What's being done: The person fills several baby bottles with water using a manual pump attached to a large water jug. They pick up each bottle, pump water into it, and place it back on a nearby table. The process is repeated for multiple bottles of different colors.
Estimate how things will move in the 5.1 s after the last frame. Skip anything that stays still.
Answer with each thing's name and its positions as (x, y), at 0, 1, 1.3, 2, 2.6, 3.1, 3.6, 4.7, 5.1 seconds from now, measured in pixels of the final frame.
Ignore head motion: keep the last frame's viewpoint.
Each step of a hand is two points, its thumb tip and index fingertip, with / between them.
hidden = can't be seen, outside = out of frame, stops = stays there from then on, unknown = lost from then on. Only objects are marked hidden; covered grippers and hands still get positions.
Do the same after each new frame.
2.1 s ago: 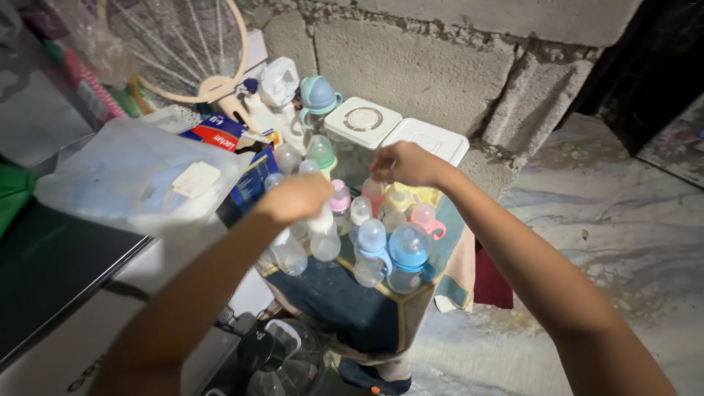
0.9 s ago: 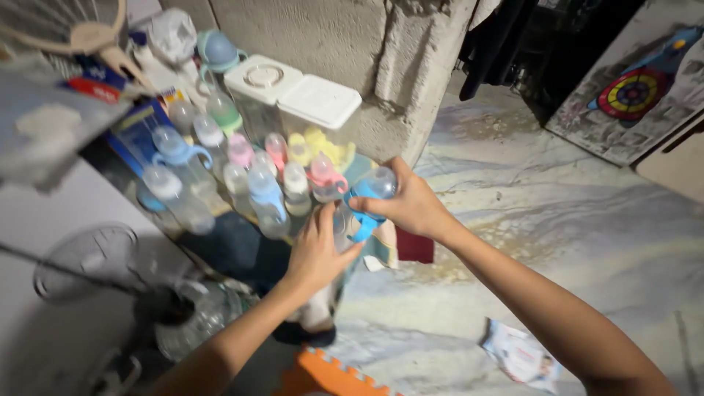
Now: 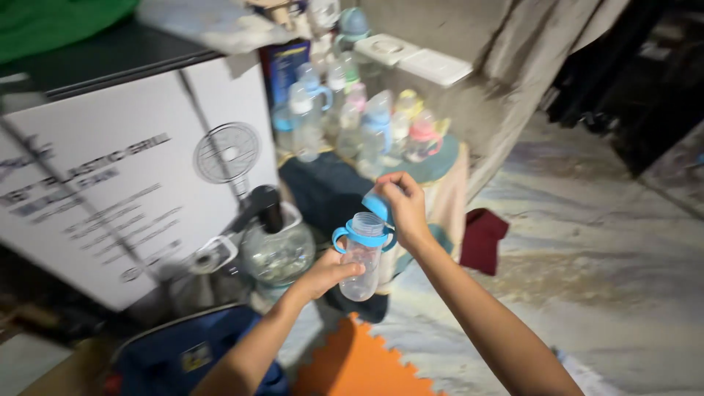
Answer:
wide baby bottle with bright blue handles: (361, 260) (268, 265) (266, 267) (270, 261) stops
left hand: (362, 269)/(368, 244) (277, 274)/(269, 248) (272, 274)/(266, 247) (280, 265)/(267, 251) (286, 262)/(272, 239) (278, 268)/(272, 244) (277, 272)/(265, 247) (282, 268)/(274, 248) (279, 267)/(274, 249)
right hand: (380, 184)/(380, 180) (277, 217)/(273, 190) (281, 218)/(274, 189) (284, 217)/(275, 189) (289, 214)/(279, 189) (283, 218)/(278, 191) (289, 219)/(284, 190) stops

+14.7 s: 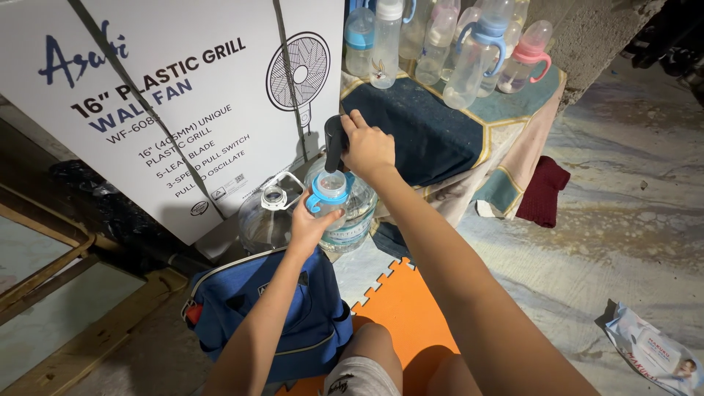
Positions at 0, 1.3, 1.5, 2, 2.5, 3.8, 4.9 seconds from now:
wide baby bottle with bright blue handles: (329, 200) (487, 213) (501, 207) (496, 133) (407, 46) (437, 53) (437, 53)
bright blue bottle top with clear dome: hidden (531, 191) (546, 177) (521, 109) outside outside outside
small clear baby bottle: (430, 64) (430, 64) (430, 64) (430, 64) hidden (528, 48) (409, 175)
white bottle top with clear dome: (440, 35) (440, 35) (440, 35) (440, 35) hidden outside (431, 138)
left hand: (343, 212)/(327, 184) (499, 230)/(502, 174) (517, 219)/(509, 163) (525, 140)/(494, 85) (432, 50)/(388, 30) (437, 45)/(421, 25) (427, 200)/(414, 170)
right hand: (345, 153)/(345, 117) (541, 210)/(522, 168) (531, 187)/(543, 148) (494, 98)/(518, 75) outside outside (408, 120)/(423, 115)

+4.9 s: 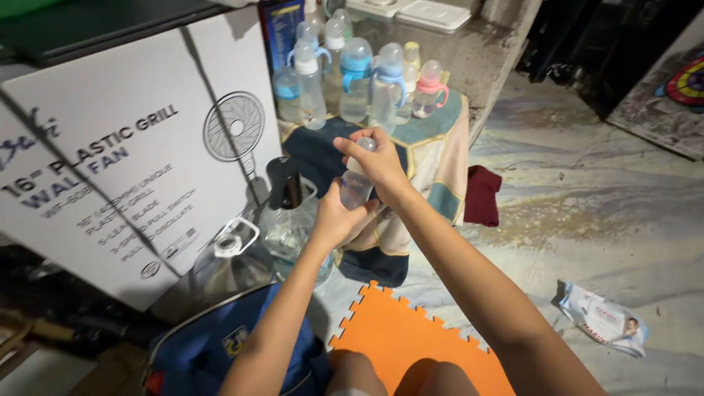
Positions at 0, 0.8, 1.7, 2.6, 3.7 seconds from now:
small clear baby bottle: (353, 190) (291, 247) (287, 231) stops
left hand: (371, 206)/(356, 184) (294, 254)/(294, 236) (305, 238)/(282, 213) (305, 237)/(289, 211) (306, 237)/(290, 211)
right hand: (341, 145)/(352, 139) (291, 209)/(289, 161) (295, 190)/(289, 161) (301, 189)/(295, 160) (301, 186)/(294, 159)

